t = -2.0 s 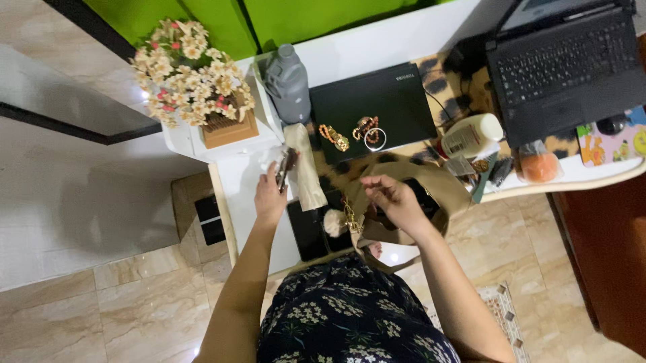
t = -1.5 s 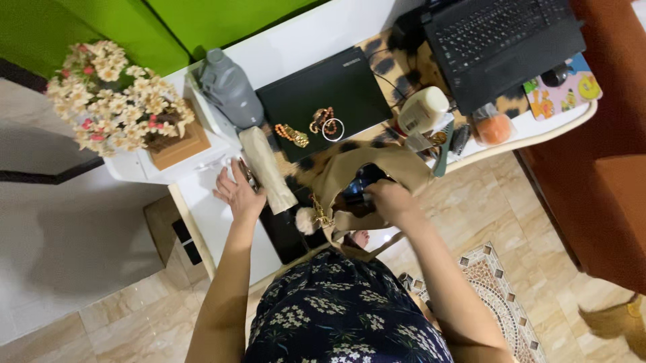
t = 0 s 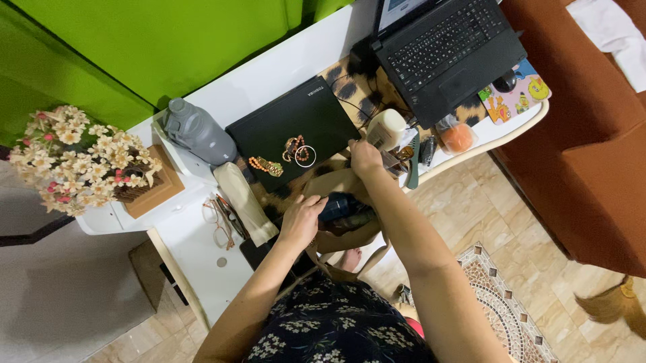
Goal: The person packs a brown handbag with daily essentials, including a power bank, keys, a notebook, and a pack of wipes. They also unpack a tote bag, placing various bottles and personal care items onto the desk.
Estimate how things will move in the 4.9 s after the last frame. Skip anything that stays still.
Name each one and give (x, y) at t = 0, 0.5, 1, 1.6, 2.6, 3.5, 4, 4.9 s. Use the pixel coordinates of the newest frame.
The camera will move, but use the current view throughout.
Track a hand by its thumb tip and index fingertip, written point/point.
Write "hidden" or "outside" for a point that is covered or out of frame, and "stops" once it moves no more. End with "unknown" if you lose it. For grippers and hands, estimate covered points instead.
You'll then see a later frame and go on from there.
blue-gray folded umbrella: hidden hidden (329, 212) (292, 193) (246, 182) (250, 188) stops
blue bottle: (325, 217) (325, 217) (325, 217) (325, 217) (325, 217) (332, 215) (371, 191) (367, 152)
left hand: (310, 216)/(325, 198) (312, 207)/(322, 194) (311, 206)/(324, 187) (321, 219)/(322, 205) (272, 193)/(251, 176) (313, 215)/(326, 191) (306, 217)/(327, 195) (308, 220)/(330, 199)
right hand: (356, 154)/(353, 147) (339, 206)/(331, 200) (348, 213)/(332, 189) (296, 201)/(304, 149) (349, 205)/(343, 200) (340, 225)/(342, 199) (384, 178)/(393, 172) (365, 146)/(377, 134)

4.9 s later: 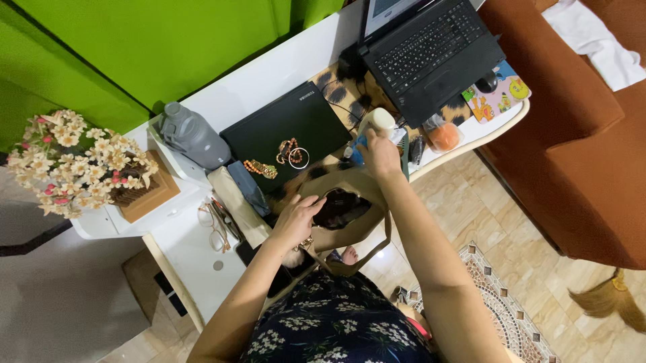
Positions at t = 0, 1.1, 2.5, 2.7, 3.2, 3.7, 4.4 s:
tan handbag: (341, 207) (354, 210) (344, 210) (344, 210) (343, 208) (346, 214) (344, 207)
left hand: (304, 220)/(325, 198) (323, 232)/(344, 208) (247, 190)/(241, 171) (247, 192)/(246, 172) (284, 182)/(271, 161) (324, 243)/(319, 243) (330, 243)/(320, 244)
right hand: (357, 145)/(368, 134) (366, 217)/(364, 211) (314, 218)/(310, 201) (309, 222)/(304, 213) (355, 216)/(339, 204) (364, 256)/(352, 253) (345, 218)/(343, 205)

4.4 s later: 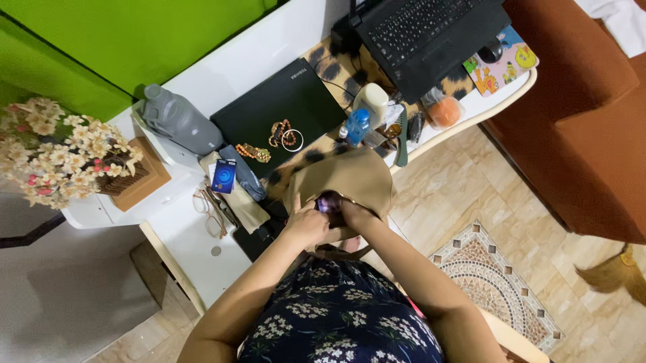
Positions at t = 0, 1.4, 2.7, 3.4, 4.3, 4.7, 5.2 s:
tan handbag: (341, 190) (338, 202) (352, 195) (345, 191) (346, 190) (341, 199) (342, 196)
pink bottle: (326, 204) (323, 140) stops
small orange and blue container: hidden hidden hidden (323, 187) (342, 171) (352, 163) (344, 144)
left hand: (327, 226)/(317, 227) (331, 150)/(319, 125) (327, 192)/(347, 179) (312, 179)/(332, 167) (317, 193)/(334, 176) (327, 211)/(347, 205) (322, 214)/(345, 200)
right hand: (343, 200)/(340, 187) (372, 179)/(373, 160) (336, 194)/(333, 183) (345, 214)/(337, 208) (333, 214)/(326, 194) (351, 172)/(356, 150) (342, 150)/(344, 143)

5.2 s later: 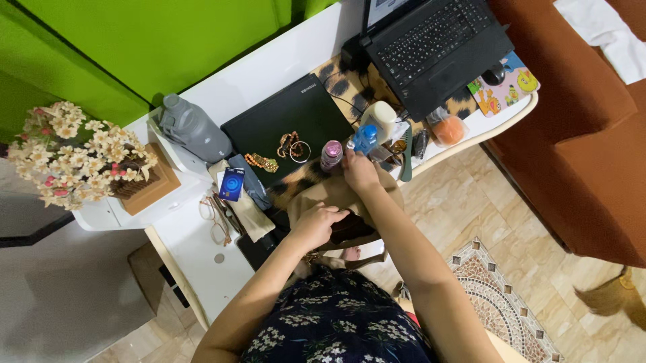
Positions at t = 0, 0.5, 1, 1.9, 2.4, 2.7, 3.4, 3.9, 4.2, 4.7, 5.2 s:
silver hair clip: hidden hidden hidden hidden (332, 202) (286, 178) (286, 186) (286, 191) stops
amber spray bottle with white cap: hidden hidden hidden hidden hidden hidden hidden hidden hidden (301, 161) (304, 174)
left hand: (325, 226)/(347, 213) (318, 207)/(337, 197) (322, 197)/(339, 185) (323, 211)/(340, 193) (334, 218)/(339, 191) (291, 186)/(282, 175) (320, 185)/(315, 174) (324, 208)/(341, 193) (333, 200)/(341, 195) (311, 169)/(304, 150) (306, 177)/(309, 163)
right hand: (347, 163)/(349, 156) (358, 172)/(359, 167) (350, 223)/(342, 214) (331, 223)/(326, 211) (341, 203)/(336, 193) (335, 211)/(329, 197) (361, 230)/(347, 216) (349, 210)/(346, 202) (342, 219)/(342, 212) (353, 202)/(353, 188) (351, 229)/(348, 219)

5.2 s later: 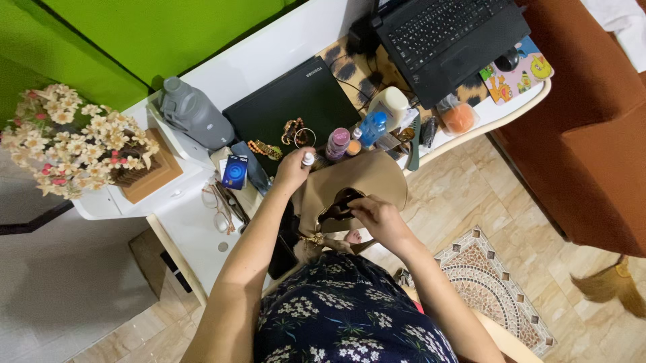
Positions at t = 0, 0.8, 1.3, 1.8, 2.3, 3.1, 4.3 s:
tan handbag: (351, 192) (357, 192) (365, 191) (374, 192) (364, 193) (350, 213) (359, 197)
purple bottle: hidden hidden hidden hidden hidden (357, 174) (322, 164)
left hand: (309, 163)/(312, 149) (352, 188)/(352, 175) (352, 173)/(360, 172) (372, 174)/(379, 174) (359, 177)/(370, 173) (338, 228)/(354, 215) (336, 191)/(355, 184)
right hand: (357, 215)/(354, 206) (364, 245)/(361, 238) (371, 229)/(365, 202) (366, 191)/(369, 177) (359, 196)/(360, 190) (369, 191)/(366, 166) (355, 229)/(344, 219)

